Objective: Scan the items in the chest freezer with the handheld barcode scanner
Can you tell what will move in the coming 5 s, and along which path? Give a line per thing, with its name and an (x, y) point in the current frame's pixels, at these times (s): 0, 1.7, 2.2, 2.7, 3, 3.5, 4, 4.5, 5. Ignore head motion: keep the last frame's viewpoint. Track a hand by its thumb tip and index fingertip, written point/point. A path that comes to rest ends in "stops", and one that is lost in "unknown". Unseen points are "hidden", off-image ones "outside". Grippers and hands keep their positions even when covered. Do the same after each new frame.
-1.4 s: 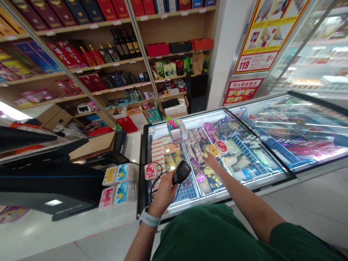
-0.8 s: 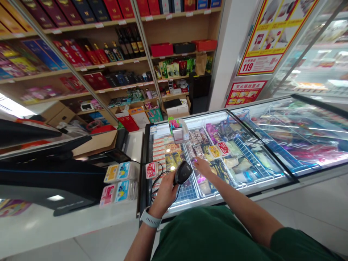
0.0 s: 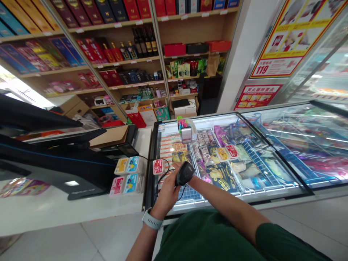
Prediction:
black handheld barcode scanner: (184, 174) (182, 174) (187, 175) (192, 174) (191, 174) (185, 175) (186, 180) (187, 178) (186, 175)
clear plastic box with red label: (159, 167) hidden (194, 164) (202, 164) (210, 170) (207, 172) (209, 173) (209, 163) (210, 156)
left hand: (178, 186)/(181, 171) (174, 187)/(177, 169) (180, 189)/(183, 173) (185, 185)/(188, 171) (184, 185)/(188, 172) (178, 184)/(182, 173) (179, 189)/(184, 177) (179, 188)/(184, 176) (179, 185)/(184, 173)
right hand: (175, 169)/(171, 165) (164, 176)/(159, 172) (197, 165)/(195, 162) (203, 167)/(203, 165) (210, 173)/(210, 174) (210, 178)/(210, 177) (215, 178)/(216, 173) (216, 169)/(217, 164) (216, 163)/(218, 157)

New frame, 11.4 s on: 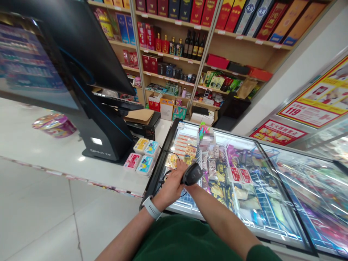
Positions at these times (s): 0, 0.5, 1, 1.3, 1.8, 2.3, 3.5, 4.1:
black handheld barcode scanner: (191, 175) (198, 177) (204, 182) (206, 183) (205, 182) (203, 179) (202, 178) (201, 176)
clear plastic box with yellow label: hidden (180, 163) (194, 169) (202, 171) (214, 176) (216, 174) (224, 175) (223, 176)
left hand: (182, 184)/(189, 166) (188, 185)/(195, 173) (194, 189)/(202, 178) (195, 190)/(204, 178) (194, 190)/(203, 178) (193, 186)/(200, 175) stops

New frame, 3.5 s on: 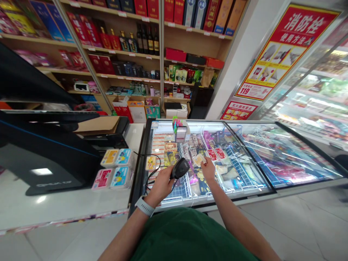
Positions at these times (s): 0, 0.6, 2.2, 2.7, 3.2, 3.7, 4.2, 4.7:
clear plastic box with yellow label: (199, 159) (198, 160) (194, 173) (201, 162) (202, 154) (199, 146) stops
right hand: (203, 162)/(204, 159) (203, 160)/(204, 156) (194, 178)/(198, 175) (206, 164)/(203, 165) (208, 156)/(206, 157) (208, 148)/(205, 149) stops

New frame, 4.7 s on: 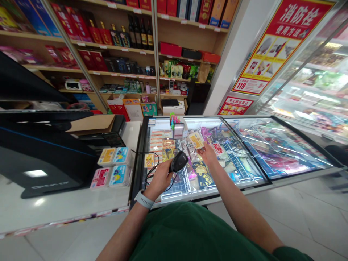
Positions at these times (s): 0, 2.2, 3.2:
clear plastic box with yellow label: (196, 141) hidden (219, 148)

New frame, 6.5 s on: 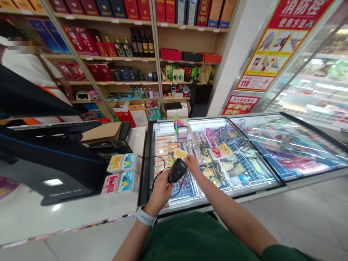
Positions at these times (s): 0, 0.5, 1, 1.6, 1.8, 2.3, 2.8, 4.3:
black handheld barcode scanner: (177, 171) (183, 168) (182, 164) (184, 165) (185, 166) (188, 166) (191, 168) (191, 169)
clear plastic box with yellow label: (181, 154) (206, 164) (214, 162) (219, 156) (219, 157) (226, 151) (225, 151) (221, 151)
left hand: (171, 182)/(174, 169) (177, 178)/(179, 166) (177, 173)/(178, 162) (178, 174)/(181, 163) (178, 174)/(181, 163) (181, 176)/(185, 164) (182, 177)/(187, 165) (183, 177)/(188, 166)
right hand: (185, 158)/(184, 159) (209, 162)/(209, 164) (210, 165)/(211, 163) (215, 163)/(216, 163) (218, 161)/(218, 159) (224, 156)/(222, 151) (224, 156)/(223, 152) (221, 155)/(220, 151)

